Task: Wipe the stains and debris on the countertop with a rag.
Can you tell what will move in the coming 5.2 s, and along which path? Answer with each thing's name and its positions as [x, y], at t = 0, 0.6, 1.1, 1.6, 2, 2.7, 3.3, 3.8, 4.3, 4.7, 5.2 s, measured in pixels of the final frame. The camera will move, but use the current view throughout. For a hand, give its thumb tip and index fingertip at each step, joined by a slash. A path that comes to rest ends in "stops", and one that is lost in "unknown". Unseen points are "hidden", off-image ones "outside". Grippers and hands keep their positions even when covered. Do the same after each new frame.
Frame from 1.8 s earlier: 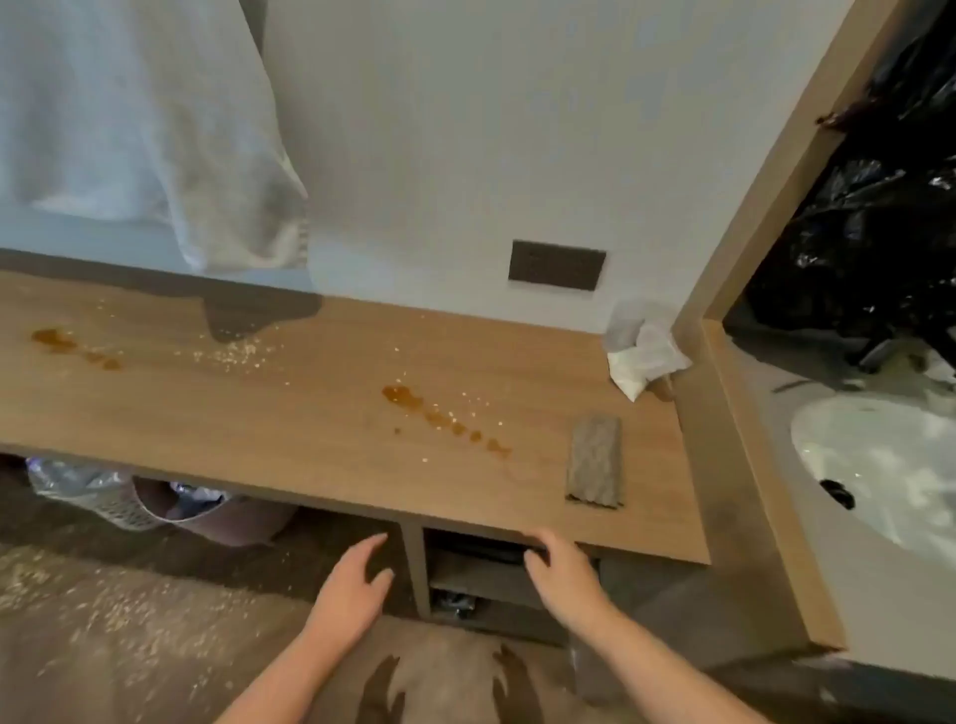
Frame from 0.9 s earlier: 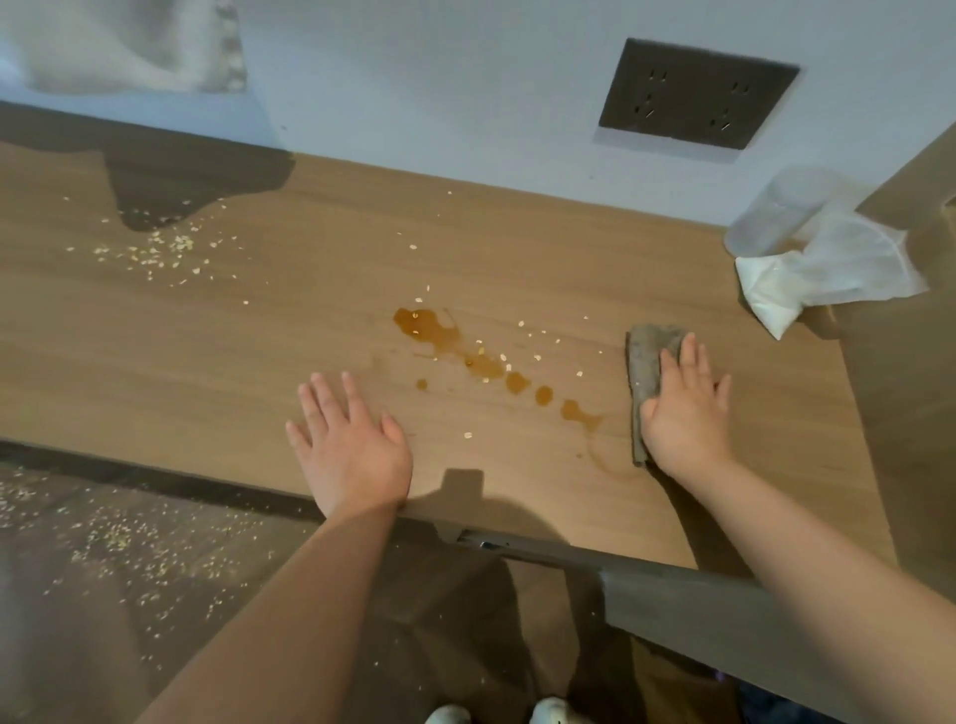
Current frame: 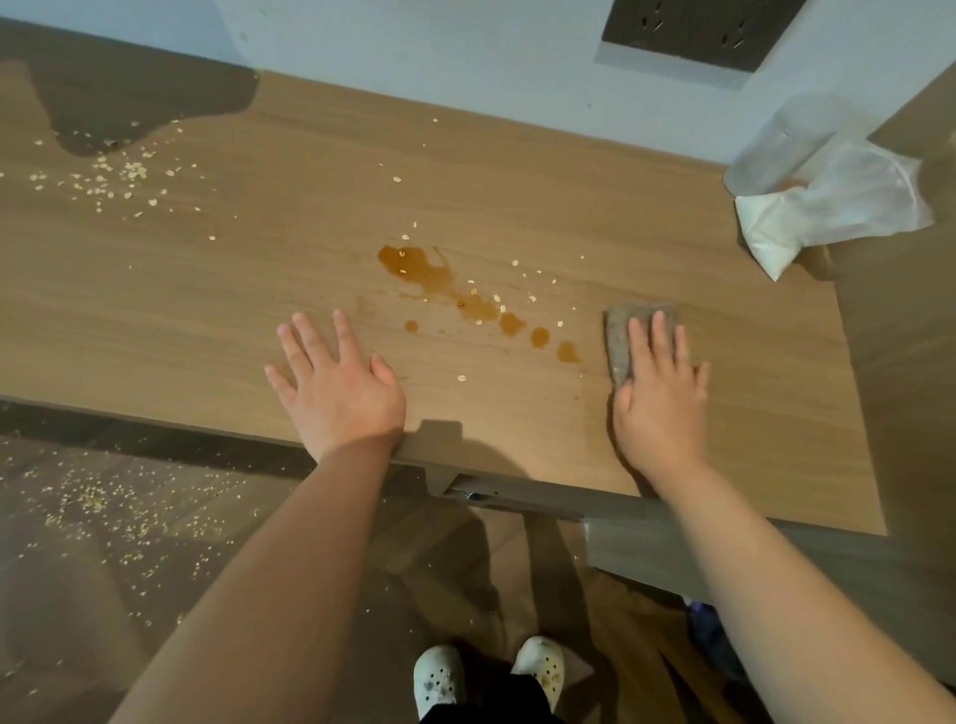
gray folded rag: [642, 373] [640, 387] [618, 323] [600, 279] [566, 255] [516, 187] [594, 217] [607, 266] [603, 304] [538, 302] [563, 300]
left hand: [369, 352]/[329, 308] [370, 353]/[329, 310] [378, 336]/[343, 286] [375, 339]/[344, 290] [374, 339]/[343, 292] [373, 341]/[342, 292] [375, 340]/[344, 293] [375, 338]/[345, 290] [378, 338]/[347, 289] [313, 336]/[303, 280] [321, 338]/[313, 280]
right hand: [631, 376]/[644, 318] [608, 387]/[651, 335] [600, 332]/[620, 278] [593, 295]/[592, 244] [578, 276]/[553, 234] [519, 213]/[498, 165] [583, 220]/[577, 193] [580, 270]/[589, 222] [582, 311]/[590, 261] [516, 308]/[523, 254] [552, 310]/[555, 259]

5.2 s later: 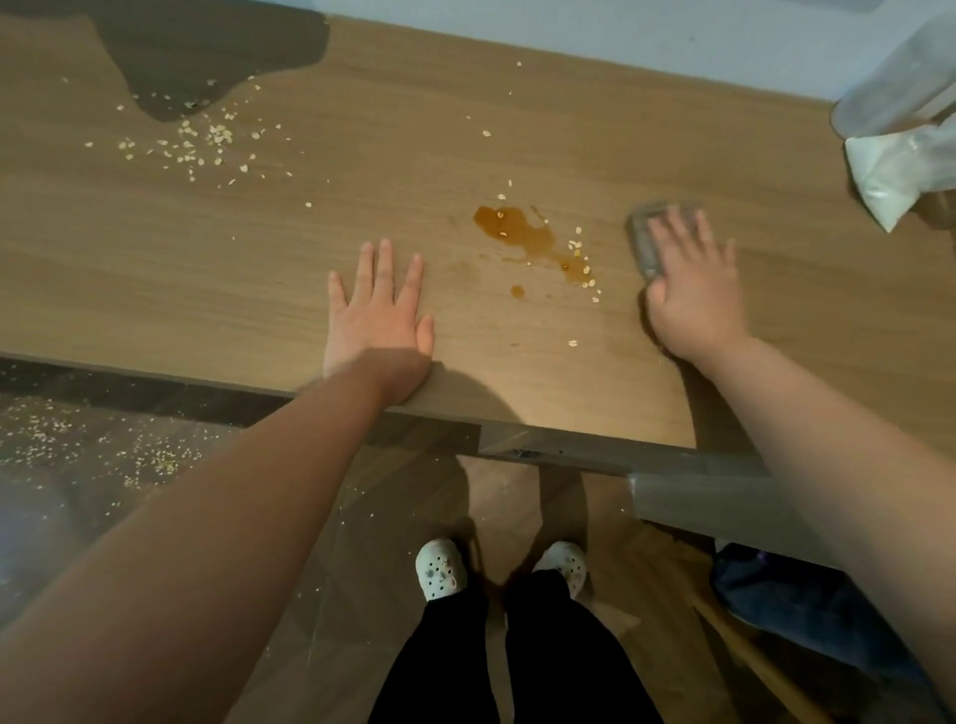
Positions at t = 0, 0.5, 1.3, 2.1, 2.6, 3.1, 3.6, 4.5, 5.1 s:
gray folded rag: [672, 260] [694, 330] [701, 325] [660, 241] [614, 232] [615, 165] [611, 108] [513, 135] [515, 73]
left hand: [426, 307]/[413, 246] [427, 306]/[416, 248] [430, 306]/[417, 246] [430, 300]/[424, 238] [435, 251]/[429, 187] [433, 233]/[425, 176] [431, 234]/[408, 176] stops
right hand: [658, 271]/[659, 216] [658, 332]/[700, 280] [663, 327]/[718, 284] [628, 247]/[656, 194] [611, 244]/[602, 181] [623, 170]/[602, 113] [592, 108]/[599, 70] [521, 142]/[477, 104] [505, 79]/[481, 29]

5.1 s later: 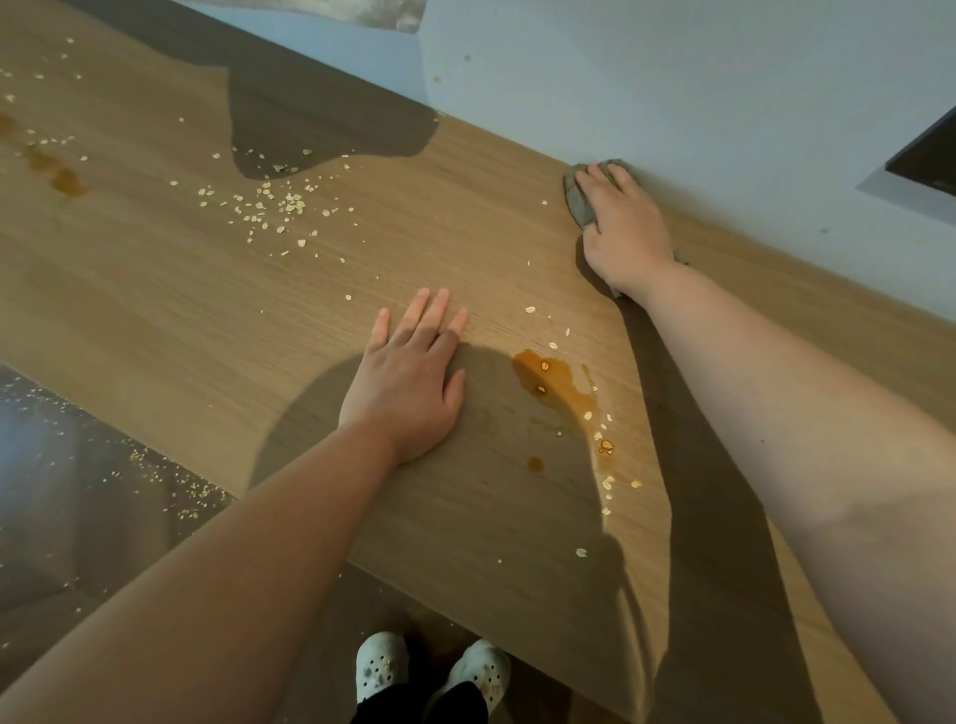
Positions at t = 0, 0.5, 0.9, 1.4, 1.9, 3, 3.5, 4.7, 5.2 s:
gray folded rag: [611, 213] [584, 271] [543, 302] [595, 321] [701, 311] [773, 517] [690, 446] [614, 573] [663, 575]
left hand: [463, 361]/[461, 299] [460, 361]/[460, 299] [461, 361]/[459, 300] [460, 362]/[460, 300] [457, 363]/[459, 300] [415, 376]/[426, 314] [380, 386]/[390, 321] stops
right hand: [598, 218]/[588, 163] [614, 292]/[546, 261] [537, 326]/[493, 294] [609, 342]/[564, 305] [689, 330]/[680, 276] [738, 520]/[781, 454] [668, 445]/[699, 384] [581, 575]/[630, 502] [623, 565]/[692, 507]

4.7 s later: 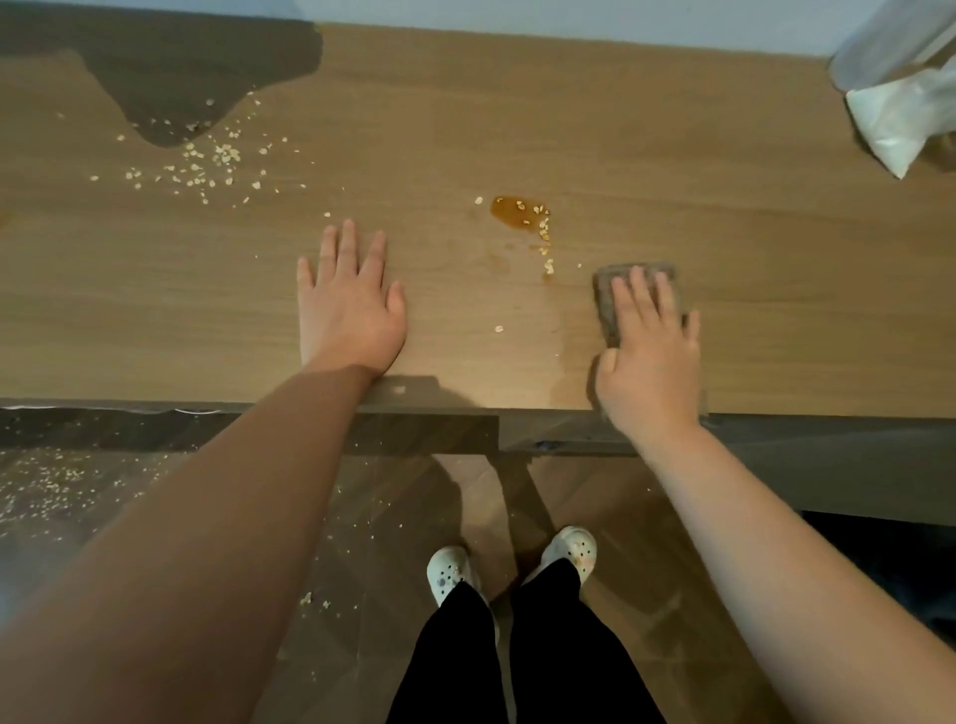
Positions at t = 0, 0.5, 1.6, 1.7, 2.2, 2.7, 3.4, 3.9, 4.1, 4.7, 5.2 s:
gray folded rag: [639, 328] [673, 312] [574, 179] [550, 158] [527, 143] [594, 191] [603, 268] [565, 290] [592, 230] [471, 368] [482, 383]
left hand: [392, 276]/[373, 227] [393, 276]/[373, 224] [390, 277]/[373, 221] [391, 276]/[374, 221] [392, 278]/[374, 225] [393, 278]/[374, 227] [393, 277]/[375, 222] [352, 308]/[344, 252] [350, 310]/[339, 253] [341, 313]/[339, 259] [340, 310]/[338, 258]
right hand: [617, 343]/[630, 272] [643, 321]/[674, 255] [584, 182]/[548, 131] [552, 162]/[522, 110] [534, 151]/[495, 98] [593, 216]/[561, 159] [572, 256]/[571, 211] [549, 278]/[544, 219] [569, 228]/[577, 168] [493, 399]/[417, 370] [495, 411]/[423, 387]

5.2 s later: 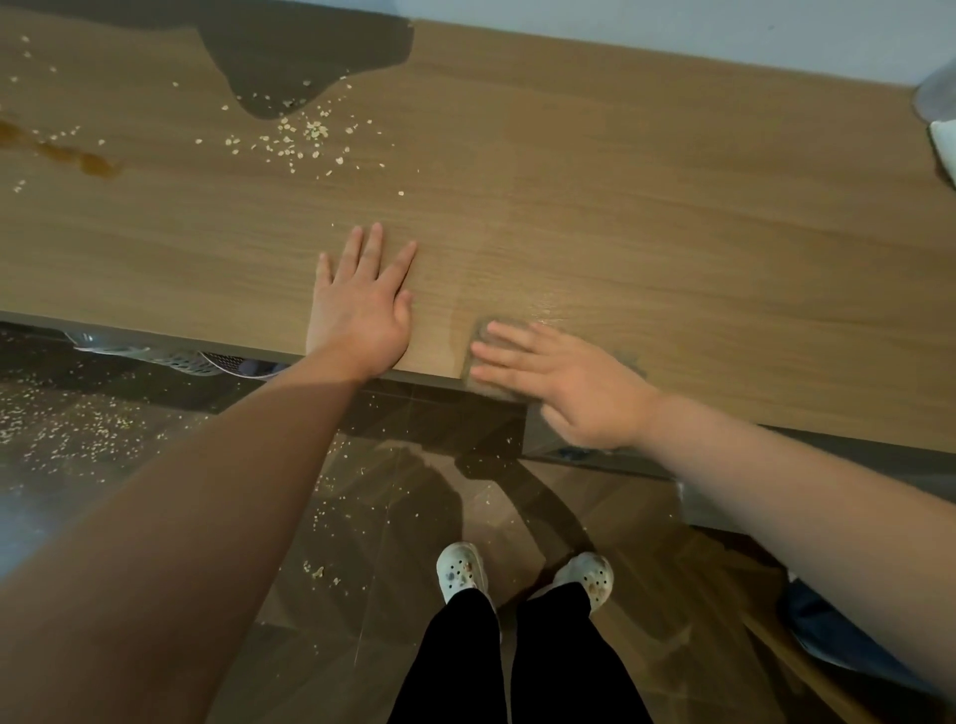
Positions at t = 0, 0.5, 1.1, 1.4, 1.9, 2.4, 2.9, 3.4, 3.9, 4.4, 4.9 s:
gray folded rag: [532, 366] [573, 298] [554, 255] [572, 221] [599, 240] [494, 214] [493, 209] [519, 169] [519, 97] [444, 62] [418, 79]
left hand: [403, 283]/[407, 235] [405, 285]/[409, 234] [405, 274]/[369, 218] [423, 275]/[404, 214] [418, 276]/[406, 216] [410, 269]/[386, 209] [413, 274]/[392, 219] [269, 219]/[226, 183] [289, 222]/[249, 189] stops
right hand: [541, 394]/[475, 363] [567, 299]/[540, 240] [505, 247]/[524, 200] [535, 211]/[553, 167] [561, 223]/[581, 180] [472, 225]/[463, 182] [474, 227]/[456, 183] [498, 168]/[499, 127] [505, 94]/[506, 55] [426, 61]/[427, 24] [422, 78]/[382, 60]

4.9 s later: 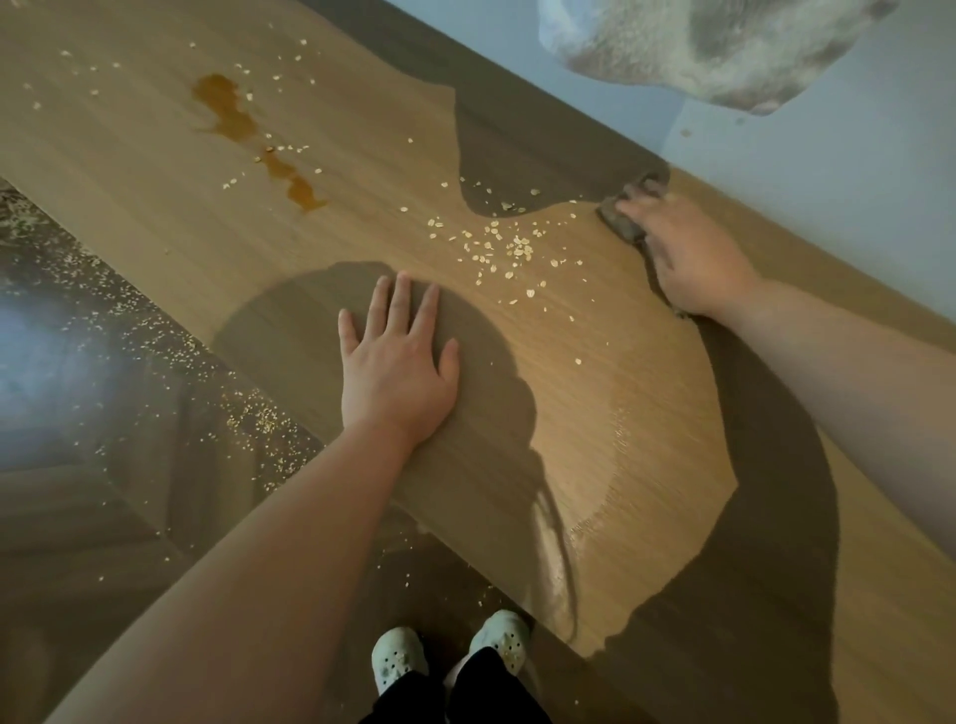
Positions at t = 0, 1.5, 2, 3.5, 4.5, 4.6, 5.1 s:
gray folded rag: [650, 233] [646, 232] [676, 274] [608, 395] [641, 584] [564, 529] [630, 479]
left hand: [448, 333]/[426, 276] [448, 334]/[428, 280] [447, 335]/[427, 281] [390, 350]/[417, 289] [393, 353]/[419, 297] [391, 352]/[418, 296] [392, 344]/[422, 294]
right hand: [654, 236]/[621, 198] [649, 233]/[620, 192] [663, 272]/[660, 221] [581, 388]/[617, 332] [606, 555]/[688, 532] [523, 499]/[596, 460] [594, 432]/[661, 407]

